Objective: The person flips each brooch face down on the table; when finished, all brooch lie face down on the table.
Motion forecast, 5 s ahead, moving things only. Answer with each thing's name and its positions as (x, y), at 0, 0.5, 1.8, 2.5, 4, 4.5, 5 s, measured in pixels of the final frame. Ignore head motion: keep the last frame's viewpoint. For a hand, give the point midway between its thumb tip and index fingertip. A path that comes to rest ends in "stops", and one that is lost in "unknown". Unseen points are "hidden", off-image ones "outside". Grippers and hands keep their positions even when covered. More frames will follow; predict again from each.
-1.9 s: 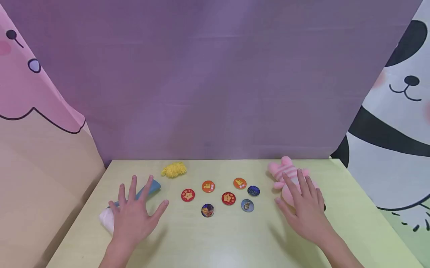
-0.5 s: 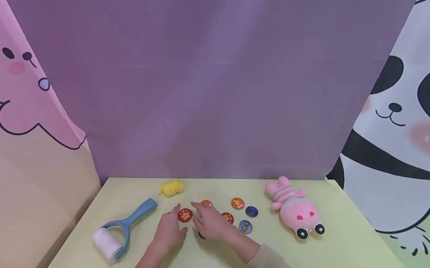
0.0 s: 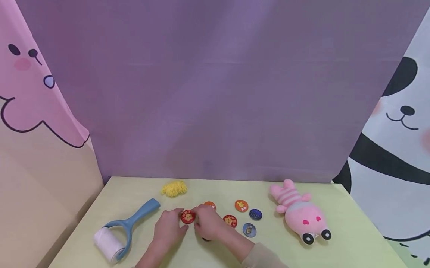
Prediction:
red star brooch: (188, 217) (190, 218) (197, 204) (192, 209) (189, 222) stops
left hand: (195, 214) (197, 217) (204, 203) (199, 207) (199, 221) (198, 223) (204, 210)
right hand: (202, 215) (202, 215) (209, 198) (205, 205) (201, 219) (202, 220) (212, 204)

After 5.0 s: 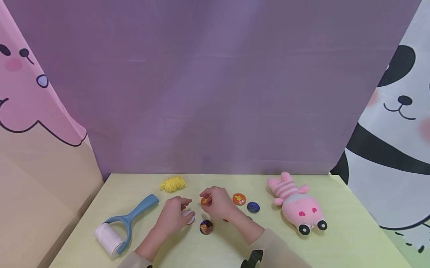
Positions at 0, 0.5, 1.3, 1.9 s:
left hand: (202, 204) (210, 197) (213, 198) (216, 200)
right hand: (210, 199) (220, 195) (220, 198) (219, 200)

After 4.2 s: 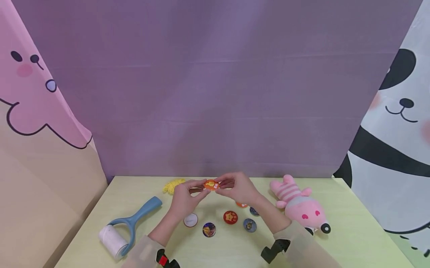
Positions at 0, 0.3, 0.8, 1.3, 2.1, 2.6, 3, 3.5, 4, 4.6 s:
orange brooch: (211, 185) (211, 183) (210, 186) (210, 188) (212, 198) (209, 200) (209, 202) (207, 204) (208, 207) (208, 209)
left hand: (217, 184) (216, 181) (216, 182) (216, 185) (218, 195) (217, 199) (216, 202) (215, 204) (216, 206) (216, 208)
right hand: (223, 185) (223, 183) (222, 183) (222, 184) (223, 191) (219, 199) (218, 202) (218, 203) (219, 205) (220, 207)

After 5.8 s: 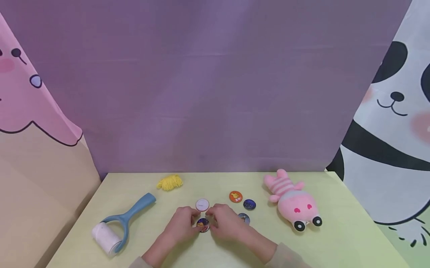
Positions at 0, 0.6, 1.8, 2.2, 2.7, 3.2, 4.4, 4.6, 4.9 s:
dark multicolored brooch: (203, 225) (203, 225) (206, 206) (206, 206) (206, 206) (205, 211) (203, 218) (203, 220) (203, 222)
left hand: (211, 219) (211, 221) (212, 202) (212, 201) (214, 205) (212, 209) (210, 218) (210, 219) (210, 221)
right hand: (218, 217) (215, 222) (217, 205) (217, 201) (217, 203) (215, 209) (212, 216) stops

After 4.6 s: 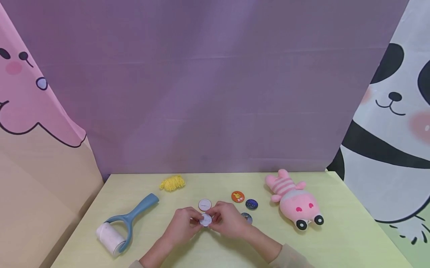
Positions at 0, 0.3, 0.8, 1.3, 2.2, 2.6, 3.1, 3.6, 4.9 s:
red star brooch: hidden hidden (227, 211) (227, 211) (227, 211) (227, 211) (227, 211) (227, 212) (228, 198)
left hand: (213, 219) (213, 221) (214, 223) (213, 225) (228, 202) (232, 208) (232, 211) (231, 210) (232, 192)
right hand: (215, 217) (215, 219) (214, 221) (214, 223) (239, 194) (241, 203) (241, 207) (240, 209) (240, 194)

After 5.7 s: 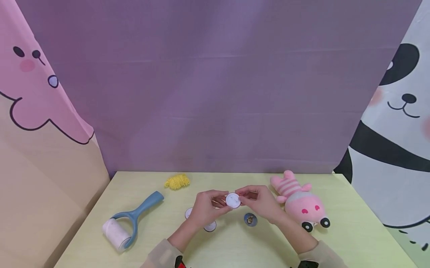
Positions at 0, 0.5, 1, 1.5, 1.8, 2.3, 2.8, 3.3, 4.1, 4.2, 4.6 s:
red star brooch: (233, 200) (231, 200) (229, 198) (229, 202) (230, 204) (229, 208) (229, 212) (228, 214) (227, 217) stops
left hand: (238, 198) (239, 199) (233, 197) (234, 199) (235, 201) (235, 207) (235, 210) (235, 214) (234, 216) (234, 217) (240, 199)
right hand: (244, 194) (243, 197) (241, 196) (240, 200) (240, 203) (240, 207) (239, 210) (238, 213) (239, 214) (239, 214) (252, 192)

